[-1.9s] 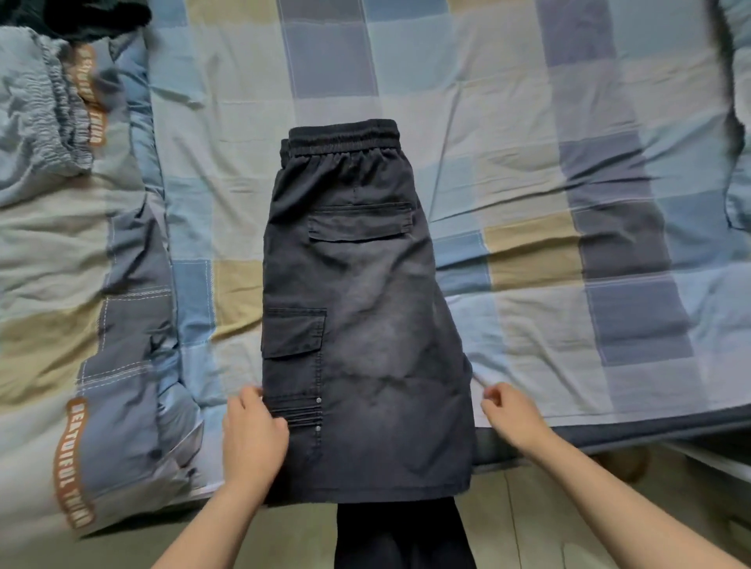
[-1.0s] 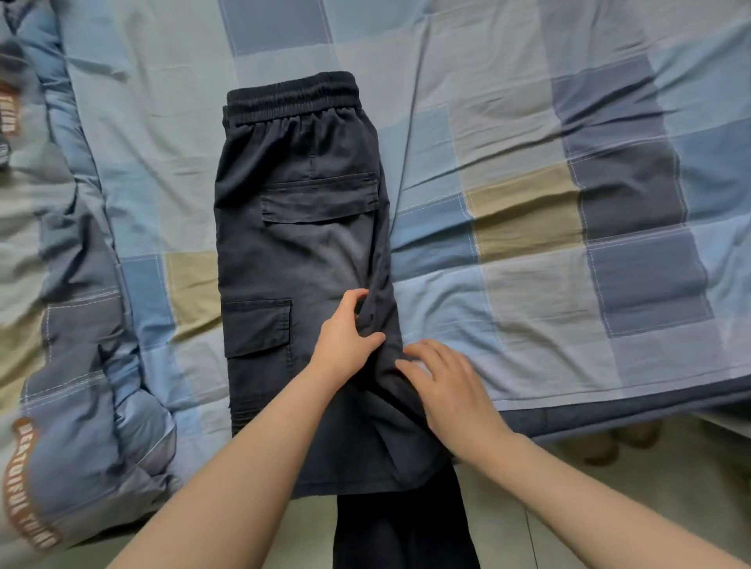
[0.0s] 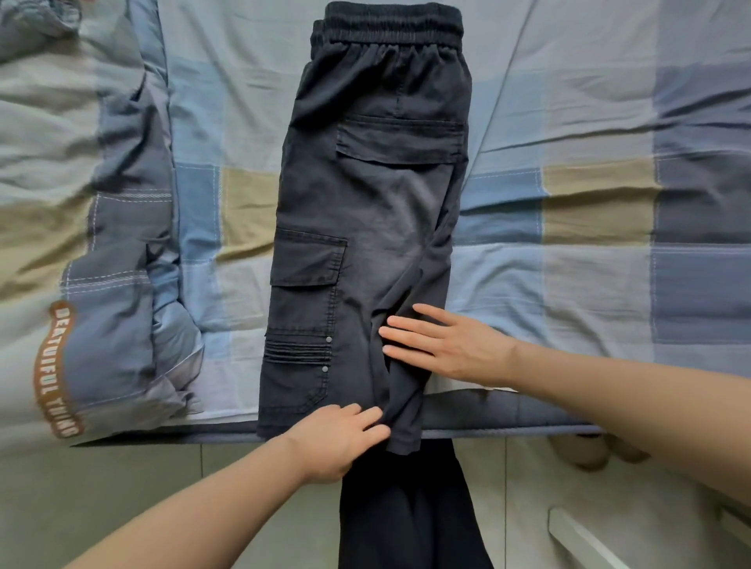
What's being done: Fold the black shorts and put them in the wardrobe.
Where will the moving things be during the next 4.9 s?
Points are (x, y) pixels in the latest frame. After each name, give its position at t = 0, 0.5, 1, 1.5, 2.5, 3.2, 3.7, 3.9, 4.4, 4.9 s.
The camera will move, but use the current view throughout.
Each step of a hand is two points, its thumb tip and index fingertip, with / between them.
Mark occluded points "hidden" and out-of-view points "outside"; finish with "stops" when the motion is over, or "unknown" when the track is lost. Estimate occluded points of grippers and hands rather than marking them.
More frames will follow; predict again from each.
black cargo shorts: (366, 232) (369, 233) (378, 180) (378, 188) (389, 232) (390, 202) (393, 210) (405, 229) (569, 330) hidden
left hand: (350, 448)/(384, 424) (250, 311)/(305, 310) (292, 250)/(296, 272) (281, 283)/(282, 294) (339, 232)/(329, 205) (312, 154)/(303, 141) (339, 227)/(329, 227) (326, 213)/(329, 226) (413, 285)/(421, 293) unknown
right hand: (427, 347)/(390, 338) (424, 334)/(397, 326) (461, 249)/(447, 268) (443, 264)/(448, 275) (484, 167)/(468, 167) (471, 184)/(472, 180) (444, 195)/(453, 201) (469, 211)/(468, 233) outside/(662, 328) unknown

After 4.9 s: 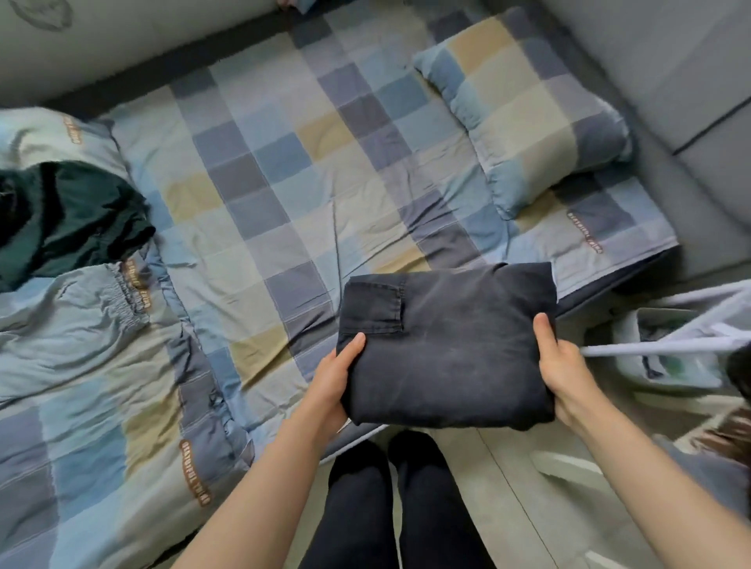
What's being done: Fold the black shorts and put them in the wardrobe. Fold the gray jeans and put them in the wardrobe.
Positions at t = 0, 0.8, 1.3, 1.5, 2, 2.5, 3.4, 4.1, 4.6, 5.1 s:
black cargo shorts: (446, 347) outside outside outside outside outside outside stops
gray jeans: (716, 479) (716, 479) (716, 479) (716, 479) (716, 479) (716, 479) (716, 479) (716, 479) outside outside
left hand: (370, 338)/(377, 343) (655, 552)/(628, 550) outside outside outside outside outside outside outside outside
right hand: (538, 310)/(518, 339) outside outside outside unknown

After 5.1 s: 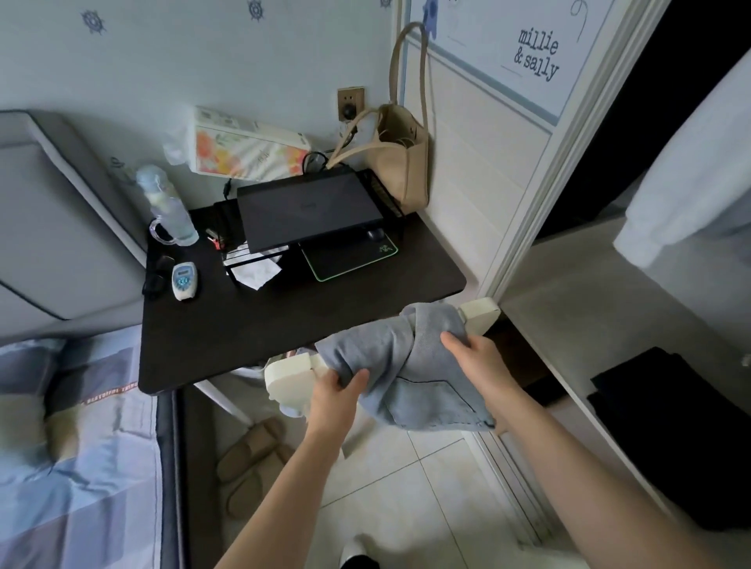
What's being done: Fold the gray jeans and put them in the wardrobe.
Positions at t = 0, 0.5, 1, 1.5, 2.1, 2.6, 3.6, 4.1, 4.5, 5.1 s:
gray jeans: (405, 366) (333, 377) outside outside outside outside outside outside outside outside
left hand: (364, 368)/(356, 379) (204, 383)/(203, 378) unknown
right hand: (442, 332)/(445, 350) (376, 286)/(393, 301) outside unknown

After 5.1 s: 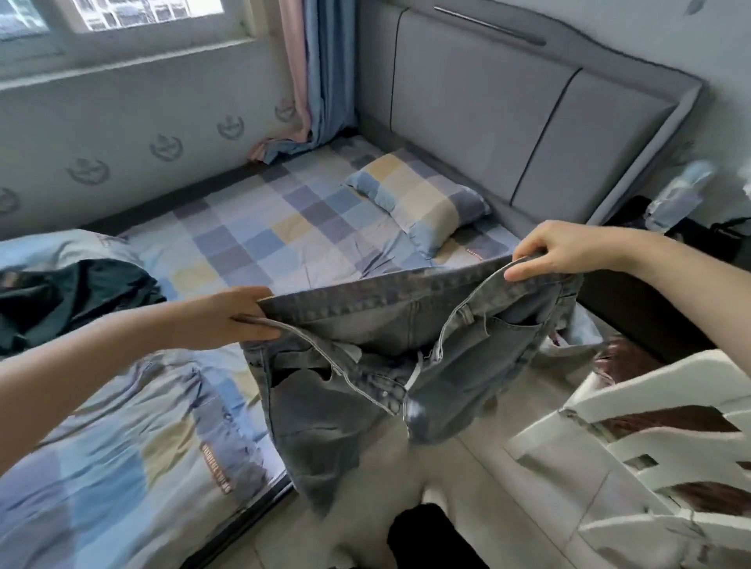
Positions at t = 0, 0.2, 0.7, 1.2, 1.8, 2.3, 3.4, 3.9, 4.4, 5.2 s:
gray jeans: (405, 370) (375, 319) (344, 236) (278, 247) (307, 334) (308, 327) (306, 323) (293, 321) (273, 341) (264, 342)
left hand: (282, 336)/(266, 339) (258, 273)/(235, 288) (216, 217)/(207, 244) (166, 183)/(136, 178) (274, 397)/(260, 403) (280, 417)/(263, 420) (375, 305)/(376, 298) (336, 321)/(311, 304) (277, 391)/(278, 391) (253, 392)/(246, 389)
right hand: (503, 274)/(537, 278) (464, 238)/(495, 238) (388, 137)/(394, 153) (290, 147)/(280, 125) (370, 321)/(383, 319) (400, 324)/(402, 320) (335, 268)/(337, 270) (290, 268)/(285, 269) (237, 312)/(235, 303) (260, 286)/(272, 278)

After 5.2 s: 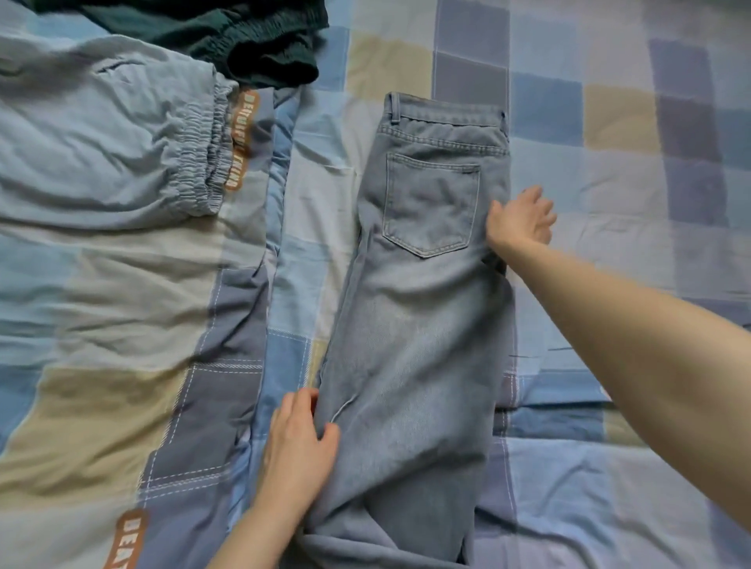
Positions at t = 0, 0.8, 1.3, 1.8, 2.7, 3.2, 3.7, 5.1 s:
gray jeans: (417, 328) (457, 326) (458, 335) (448, 362) (461, 438) (452, 455) (447, 452) (445, 449)
left hand: (326, 424)/(318, 397) (398, 296)/(384, 292) (393, 333)/(380, 327) (357, 375)/(345, 391) outside outside outside outside
right hand: (496, 201)/(529, 200) (546, 236)/(527, 258) (576, 322)/(570, 332) (519, 407)/(506, 430) outside (460, 566)/(481, 560) outside outside

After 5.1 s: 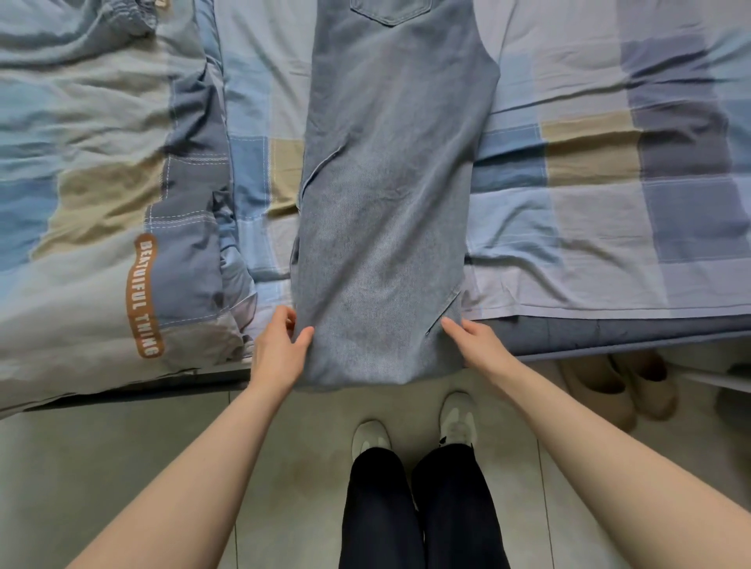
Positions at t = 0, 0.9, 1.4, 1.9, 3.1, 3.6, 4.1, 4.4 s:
gray jeans: (390, 188) (408, 234) (421, 280) (430, 199) (408, 170) (439, 183) (428, 87) (412, 75)
left hand: (308, 327)/(299, 325) (344, 453)/(344, 428) (342, 551)/(329, 537) (332, 448)/(351, 450) (332, 367)/(332, 376) (331, 469)/(326, 436) (319, 211)/(278, 161) (408, 183)/(418, 143)
right hand: (441, 318)/(445, 341) (482, 444)/(476, 421) (533, 525)/(525, 520) (549, 427)/(528, 422) (485, 362)/(488, 366) (560, 391)/(576, 382) (549, 173)/(528, 176) (504, 141)/(485, 144)

